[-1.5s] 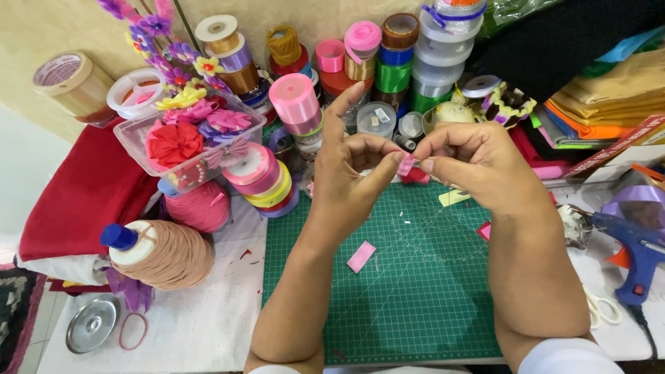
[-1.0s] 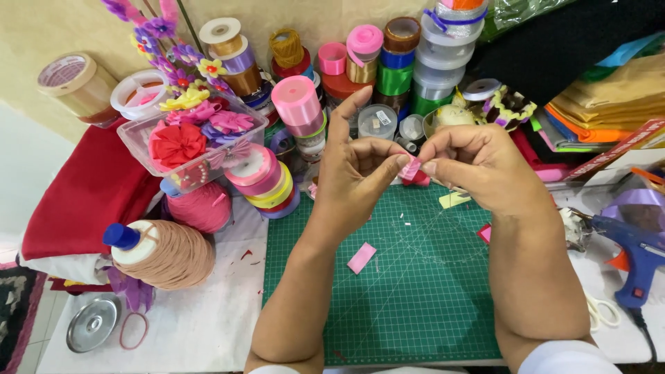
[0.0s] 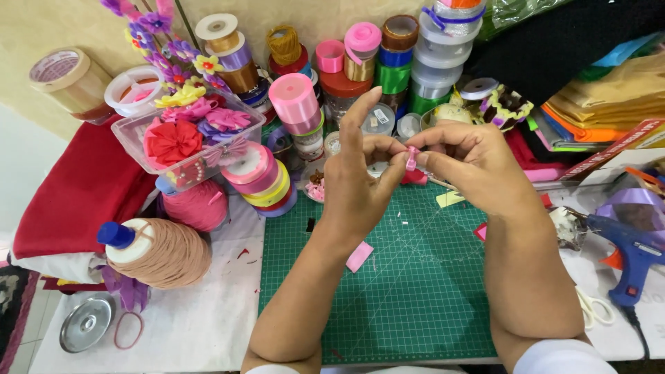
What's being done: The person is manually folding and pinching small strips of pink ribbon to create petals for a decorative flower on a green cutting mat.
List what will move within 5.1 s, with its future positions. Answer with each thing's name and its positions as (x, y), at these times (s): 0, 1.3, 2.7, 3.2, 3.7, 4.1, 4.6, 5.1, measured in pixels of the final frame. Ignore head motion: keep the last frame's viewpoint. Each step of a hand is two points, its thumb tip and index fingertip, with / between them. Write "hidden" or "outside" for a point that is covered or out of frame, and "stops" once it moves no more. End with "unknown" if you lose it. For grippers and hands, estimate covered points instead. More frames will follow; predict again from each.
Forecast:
left hand: (407, 153)/(373, 94) (404, 149)/(364, 86) (408, 155)/(364, 84) (407, 153)/(362, 84) (410, 148)/(375, 99) (414, 146)/(372, 98) (415, 149)/(368, 90) (413, 150)/(372, 90)

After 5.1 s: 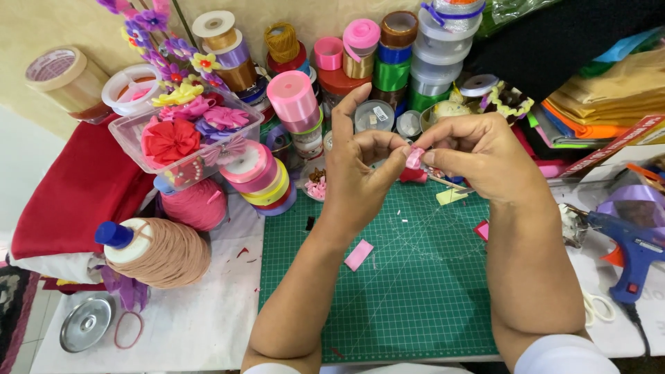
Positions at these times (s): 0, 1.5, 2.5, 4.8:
left hand: (412, 148)/(371, 88) (411, 146)/(371, 96) (420, 154)/(384, 103) (368, 244)/(369, 240)
right hand: (419, 158)/(413, 149) (419, 156)/(420, 144) (423, 145)/(422, 148) (659, 196)/(664, 191)

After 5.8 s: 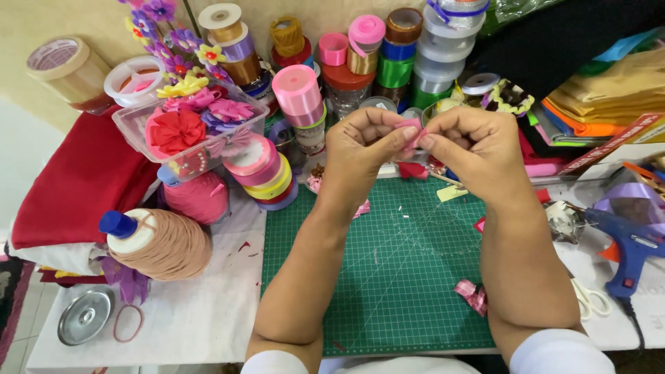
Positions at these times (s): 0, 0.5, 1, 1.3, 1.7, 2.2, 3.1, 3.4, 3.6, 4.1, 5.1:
small pink ribbon strip: (410, 133) (428, 122) (427, 123) (428, 134) (430, 136) (432, 135) (406, 131) (408, 136) (409, 139) (409, 147) (409, 152)
left hand: (418, 132)/(409, 122) (421, 118)/(426, 108) (428, 127)/(423, 113) (431, 134)/(426, 119) (435, 133)/(428, 121) (435, 131)/(431, 120) (403, 119)/(404, 126) (405, 121)/(406, 130) (407, 124)/(408, 132) (410, 131)/(411, 139) (411, 140)/(411, 143)
right hand: (418, 139)/(418, 138) (427, 118)/(427, 122) (429, 122)/(433, 115) (427, 126)/(429, 118) (426, 121)/(430, 118) (426, 117)/(426, 119) (431, 129)/(418, 120) (425, 152)/(418, 128) (423, 155)/(416, 133) (427, 156)/(416, 138) (425, 160)/(416, 152)

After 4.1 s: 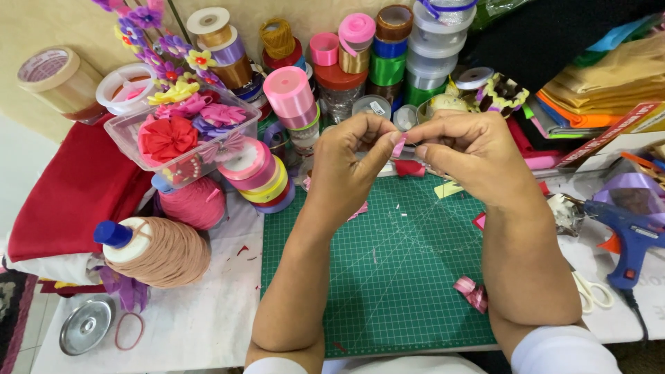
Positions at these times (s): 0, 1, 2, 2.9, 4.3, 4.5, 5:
left hand: (399, 131)/(401, 139) (400, 140)/(401, 143) (405, 143)/(406, 145) (410, 134)/(408, 138) (411, 149)/(409, 136) (410, 149)/(409, 127) (412, 150)/(401, 110)
right hand: (419, 155)/(406, 137) (416, 159)/(407, 152) (419, 163)/(412, 157) (423, 151)/(411, 139) (420, 164)/(416, 153) (420, 162)/(417, 151) (421, 157)/(418, 147)

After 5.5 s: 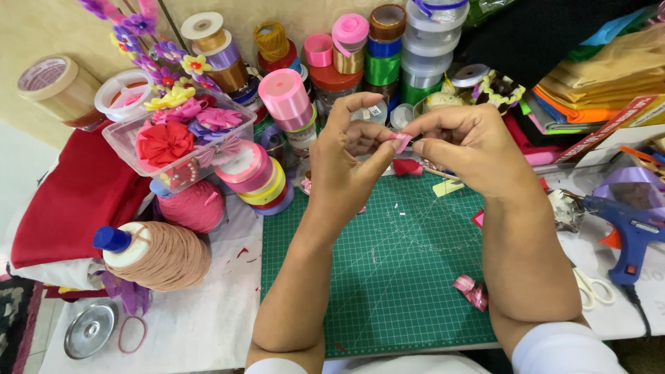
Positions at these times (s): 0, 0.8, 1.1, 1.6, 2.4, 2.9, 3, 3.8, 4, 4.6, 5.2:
left hand: (396, 141)/(380, 97) (397, 140)/(377, 94) (399, 144)/(377, 94) (405, 146)/(378, 92) (398, 143)/(369, 86) (398, 139)/(366, 86) (400, 139)/(362, 83) (401, 139)/(366, 81) (400, 142)/(366, 84) (403, 144)/(370, 88) (403, 145)/(361, 83)

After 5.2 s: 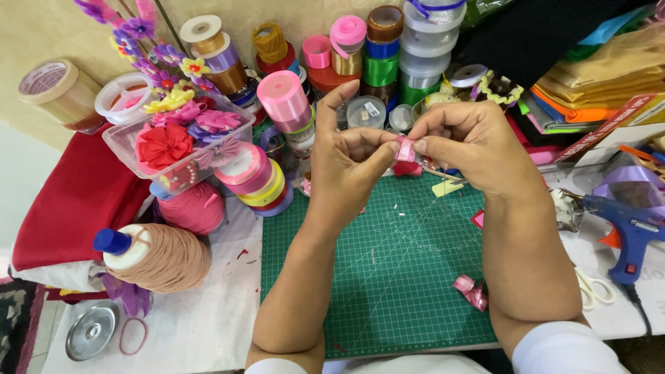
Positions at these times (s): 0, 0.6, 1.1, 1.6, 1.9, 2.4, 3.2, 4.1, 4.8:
left hand: (399, 146)/(357, 85) (393, 139)/(353, 83) (392, 135)/(343, 81) (399, 137)/(346, 82) (398, 138)/(347, 81) (396, 142)/(350, 85) (400, 143)/(356, 88) (399, 136)/(352, 85) (413, 161)/(378, 81)
right hand: (412, 149)/(411, 138) (410, 145)/(402, 128) (409, 139)/(401, 126) (410, 140)/(404, 126) (412, 141)/(405, 128) (414, 146)/(409, 133) (412, 146)/(409, 134) (404, 146)/(400, 126) (408, 141)/(410, 143)

